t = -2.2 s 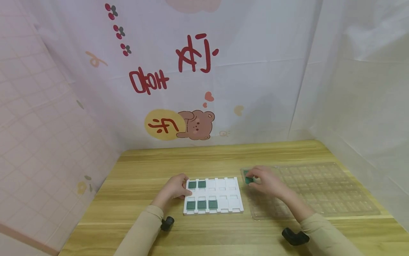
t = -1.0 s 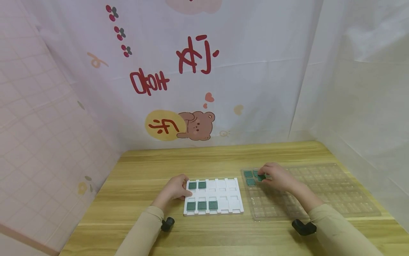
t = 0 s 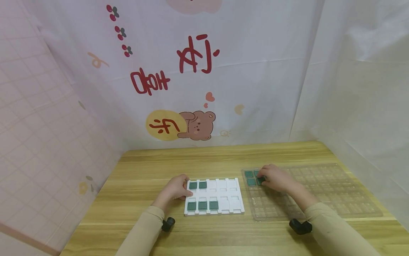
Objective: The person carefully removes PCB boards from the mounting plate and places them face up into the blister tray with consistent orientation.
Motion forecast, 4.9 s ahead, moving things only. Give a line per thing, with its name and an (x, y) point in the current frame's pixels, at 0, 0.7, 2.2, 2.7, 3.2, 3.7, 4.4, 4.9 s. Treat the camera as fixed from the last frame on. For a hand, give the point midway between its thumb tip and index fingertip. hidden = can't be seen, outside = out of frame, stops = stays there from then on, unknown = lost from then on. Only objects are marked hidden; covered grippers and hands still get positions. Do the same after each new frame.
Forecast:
right hand: (262, 182) (262, 181) (257, 173) (246, 173) (231, 182) (219, 194) (216, 203) (215, 205)

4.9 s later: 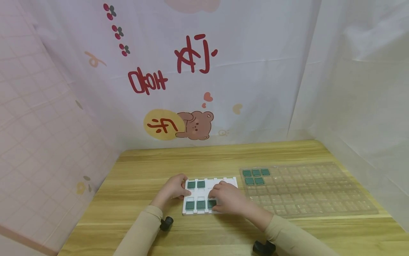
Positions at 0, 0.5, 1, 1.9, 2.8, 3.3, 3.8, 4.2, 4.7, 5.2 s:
small green square PCB: (212, 204) (212, 204) (212, 204) (212, 204) (228, 195) (248, 187) (261, 183) (265, 181) (269, 178) (269, 179)
right hand: (212, 205) (213, 206) (213, 206) (213, 206) (228, 198) (248, 190) (261, 184) (266, 182) (270, 180) (270, 181)

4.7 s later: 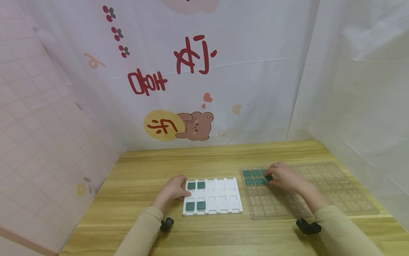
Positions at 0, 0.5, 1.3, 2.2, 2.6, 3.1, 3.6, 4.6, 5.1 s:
right hand: (270, 181) (270, 181) (271, 181) (270, 181) (270, 181) (263, 176) (253, 176) (216, 177) (204, 181)

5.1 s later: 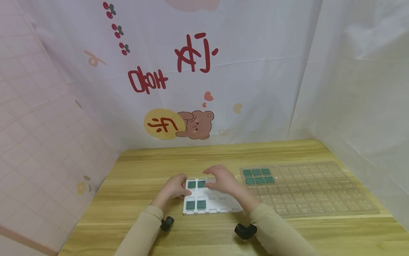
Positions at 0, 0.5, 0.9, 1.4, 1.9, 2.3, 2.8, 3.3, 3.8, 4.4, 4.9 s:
small green square PCB: (201, 184) (201, 184) (202, 184) (202, 184) (202, 183) (202, 184) (201, 183) (201, 183) (203, 182) (212, 183) (224, 182)
right hand: (204, 180) (201, 184) (202, 186) (201, 186) (201, 186) (201, 186) (201, 186) (201, 185) (203, 184) (212, 185) (224, 185)

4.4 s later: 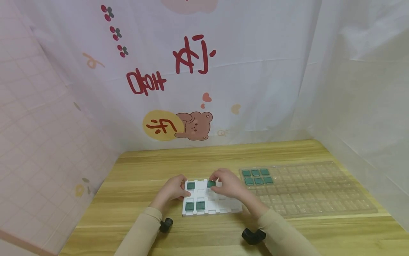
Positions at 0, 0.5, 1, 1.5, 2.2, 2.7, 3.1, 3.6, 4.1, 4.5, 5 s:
small green square PCB: (211, 183) (223, 183) (236, 185) (246, 186) (250, 189) (251, 190) stops
right hand: (211, 186) (223, 186) (237, 188) (247, 189) (252, 191) (251, 192) (251, 193) (251, 193) (251, 193) (250, 187) (238, 183)

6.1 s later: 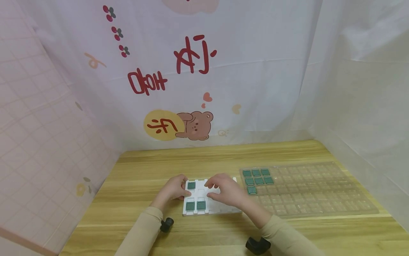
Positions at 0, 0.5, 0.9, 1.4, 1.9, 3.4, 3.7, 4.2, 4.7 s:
small green square PCB: (201, 206) (201, 206) (201, 206) (201, 205) (201, 205) (201, 204) (206, 200) (220, 193) (240, 188)
right hand: (207, 192) (202, 201) (200, 207) (201, 208) (202, 208) (202, 206) (206, 203) (219, 197) (241, 191)

